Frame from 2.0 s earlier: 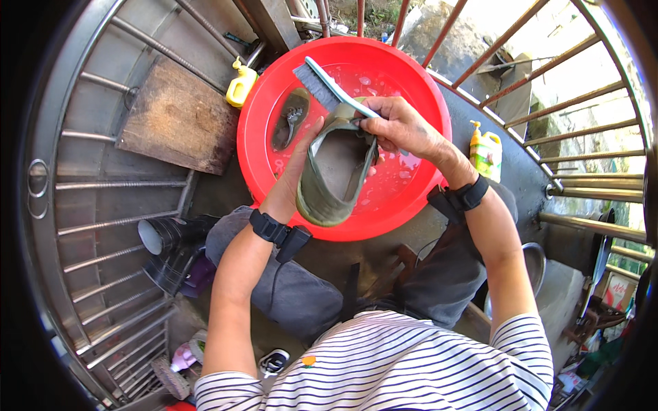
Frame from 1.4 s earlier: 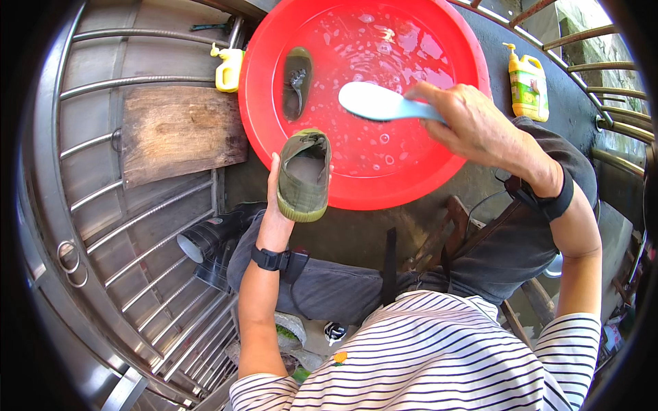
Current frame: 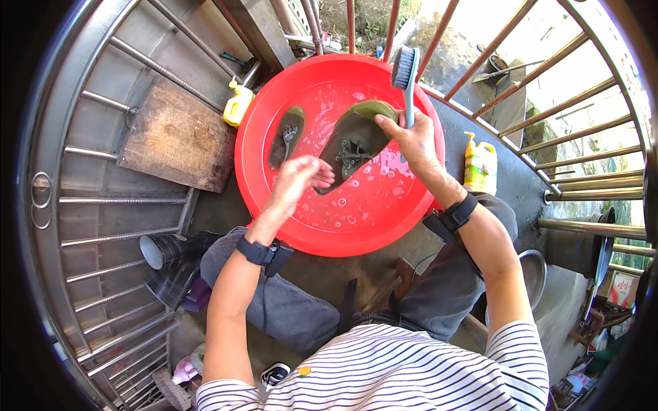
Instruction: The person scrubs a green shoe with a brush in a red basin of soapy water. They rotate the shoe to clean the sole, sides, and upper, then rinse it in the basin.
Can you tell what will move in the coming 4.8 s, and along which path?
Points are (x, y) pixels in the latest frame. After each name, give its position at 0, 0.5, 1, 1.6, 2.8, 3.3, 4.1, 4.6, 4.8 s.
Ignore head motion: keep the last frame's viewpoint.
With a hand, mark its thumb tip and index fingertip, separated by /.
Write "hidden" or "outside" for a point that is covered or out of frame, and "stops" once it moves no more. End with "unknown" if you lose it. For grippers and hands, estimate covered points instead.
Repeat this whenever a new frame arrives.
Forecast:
olive green lace-up shoe: (353, 146) (334, 148) (338, 147) (335, 151) (335, 236) stops
light blue scrub brush: (408, 84) (395, 100) (392, 94) (394, 103) (360, 236) (346, 236) (359, 219) (374, 207) (374, 206)
left hand: (317, 162)/(326, 167) (330, 155)/(331, 142) (327, 150)/(331, 139) (305, 151)/(323, 142) (348, 233)/(348, 229) (347, 235)/(344, 230) (348, 235)/(344, 229) (331, 227)/(330, 227) (333, 236)/(330, 236)
right hand: (381, 117)/(401, 126) (369, 128)/(385, 138) (370, 124)/(381, 131) (373, 124)/(374, 127) (365, 242)/(372, 244) (351, 246)/(362, 240) (360, 231)/(371, 224) (363, 220)/(376, 225) (363, 216)/(374, 223)

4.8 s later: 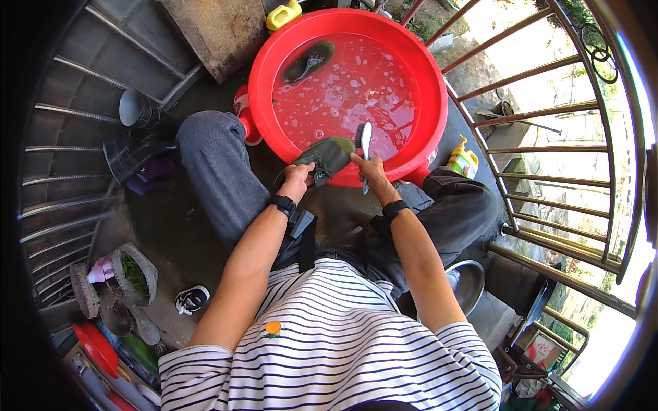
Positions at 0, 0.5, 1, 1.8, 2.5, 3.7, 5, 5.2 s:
light blue scrub brush: (365, 149) (313, 160) (345, 146) (348, 143) (342, 147) (347, 149) (372, 139) (348, 143)
right hand: (352, 153)/(358, 165) (321, 169)/(331, 166) (339, 158)/(351, 155) (349, 154)/(360, 153) (344, 159)/(356, 158) (344, 159)/(356, 160) (369, 146)/(374, 148) (352, 149)/(352, 145)

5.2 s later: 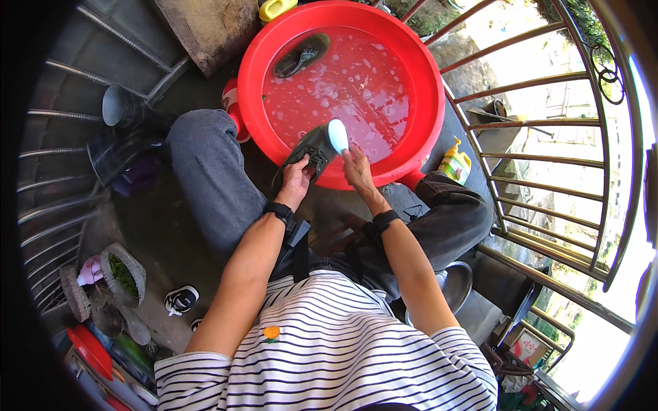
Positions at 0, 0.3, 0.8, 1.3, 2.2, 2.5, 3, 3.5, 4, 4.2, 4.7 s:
light blue scrub brush: (341, 144) (317, 147) (322, 160) (324, 161) (329, 155) (334, 148) (332, 155) (343, 141) (323, 158) (336, 144) (323, 158)
right hand: (345, 150)/(345, 146) (319, 158)/(324, 150) (324, 172)/(332, 171) (328, 165)/(339, 163) (334, 160)/(346, 160) (333, 159)/(346, 159) (335, 158)/(347, 158) (341, 152)/(355, 152) (332, 160)/(345, 160) (338, 152)/(353, 152) (329, 163)/(342, 163)

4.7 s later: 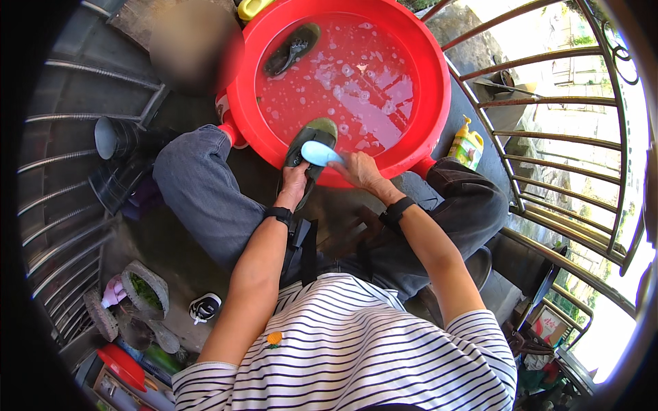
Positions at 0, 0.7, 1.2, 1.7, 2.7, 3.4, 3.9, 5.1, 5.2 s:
olive green lace-up shoe: (307, 156) (308, 155) (301, 153) (296, 150) (298, 150) (332, 122) (328, 111) (321, 120) (329, 123)
light blue scrub brush: (327, 156) (371, 122) (323, 135) (325, 175) (327, 159) (485, 79) (368, 97) (356, 107) (364, 109)
left hand: (310, 156)/(306, 146) (313, 154)/(309, 142) (315, 159)/(311, 151) (301, 153)/(296, 154) (304, 151)/(304, 148) (339, 120)/(339, 123) (325, 111)/(326, 118) (306, 131)/(309, 125) (314, 131)/(315, 122)
right hand: (333, 160)/(347, 158) (367, 130)/(371, 140) (327, 140)/(326, 149) (328, 182)/(335, 185) (331, 160)/(335, 171) (484, 92)/(488, 106) (364, 106)/(372, 105) (348, 114)/(355, 117) (356, 115)/(364, 122)

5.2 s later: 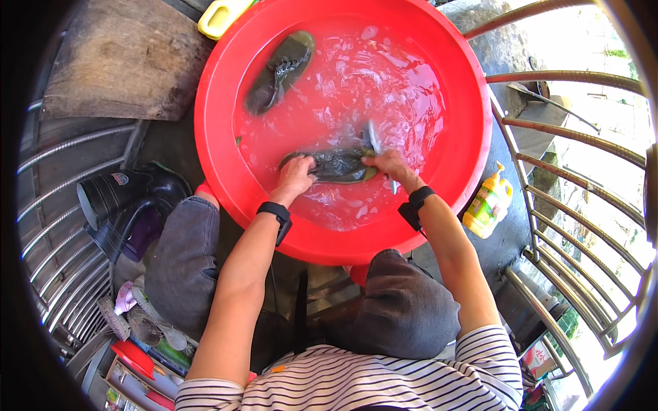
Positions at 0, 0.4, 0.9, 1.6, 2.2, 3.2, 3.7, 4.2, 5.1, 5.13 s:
olive green lace-up shoe: (331, 165) (342, 151) (350, 137) (393, 101) (424, 94) (329, 149) (327, 163) (339, 128) (327, 155) (328, 155)
light blue scrub brush: (376, 147) (395, 143) (391, 111) (450, 132) (489, 83) (373, 119) (371, 139) (396, 115) (368, 168) (367, 169)
left hand: (312, 175)/(313, 165) (316, 172)/(323, 156) (333, 167)/(327, 148) (328, 158)/(325, 154) (319, 161)/(318, 159) (311, 163)/(308, 154) (325, 155)/(327, 154) (339, 134)/(340, 128) (328, 147)/(322, 146) (330, 150)/(324, 148)
right hand: (365, 156)/(375, 162) (373, 158)/(381, 167) (383, 134)/(398, 125) (468, 144)/(477, 133) (477, 106)/(494, 100) (361, 132)/(374, 138) (355, 148)/(364, 157) (380, 131)/(386, 132) (356, 171)/(359, 174) (354, 173)/(357, 177)

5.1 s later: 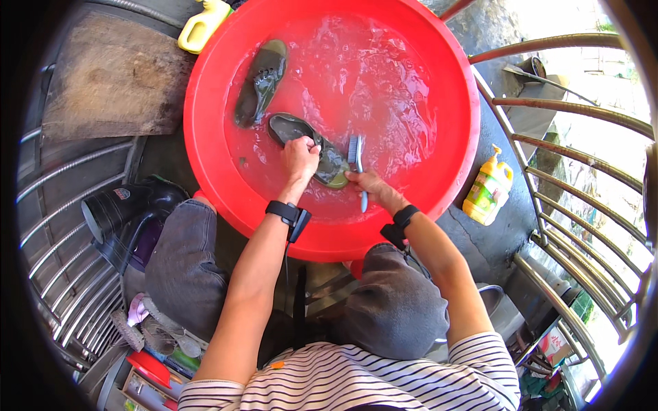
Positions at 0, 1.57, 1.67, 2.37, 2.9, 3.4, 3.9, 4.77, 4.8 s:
olive green lace-up shoe: (318, 153) (360, 155) (354, 160) (367, 197) (306, 223) (294, 224) stops
light blue scrub brush: (358, 163) (356, 183) (348, 191) (405, 156) (359, 185) (322, 177) (317, 202) (314, 219) (314, 219)
left hand: (319, 148)/(312, 147) (367, 165)/(370, 151) (360, 177)/(365, 162) (338, 193)/(341, 179) (296, 223)/(300, 210) (293, 226)/(296, 213) (297, 225)/(294, 213) (289, 223)/(289, 219) (290, 222)/(289, 218)
right hand: (345, 169)/(349, 173) (400, 188)/(396, 169) (397, 190)/(392, 183) (415, 195)/(433, 178) (349, 203)/(365, 203) (314, 195)/(326, 190) (323, 214)/(335, 209) (317, 230)/(330, 222) (317, 230)/(330, 223)

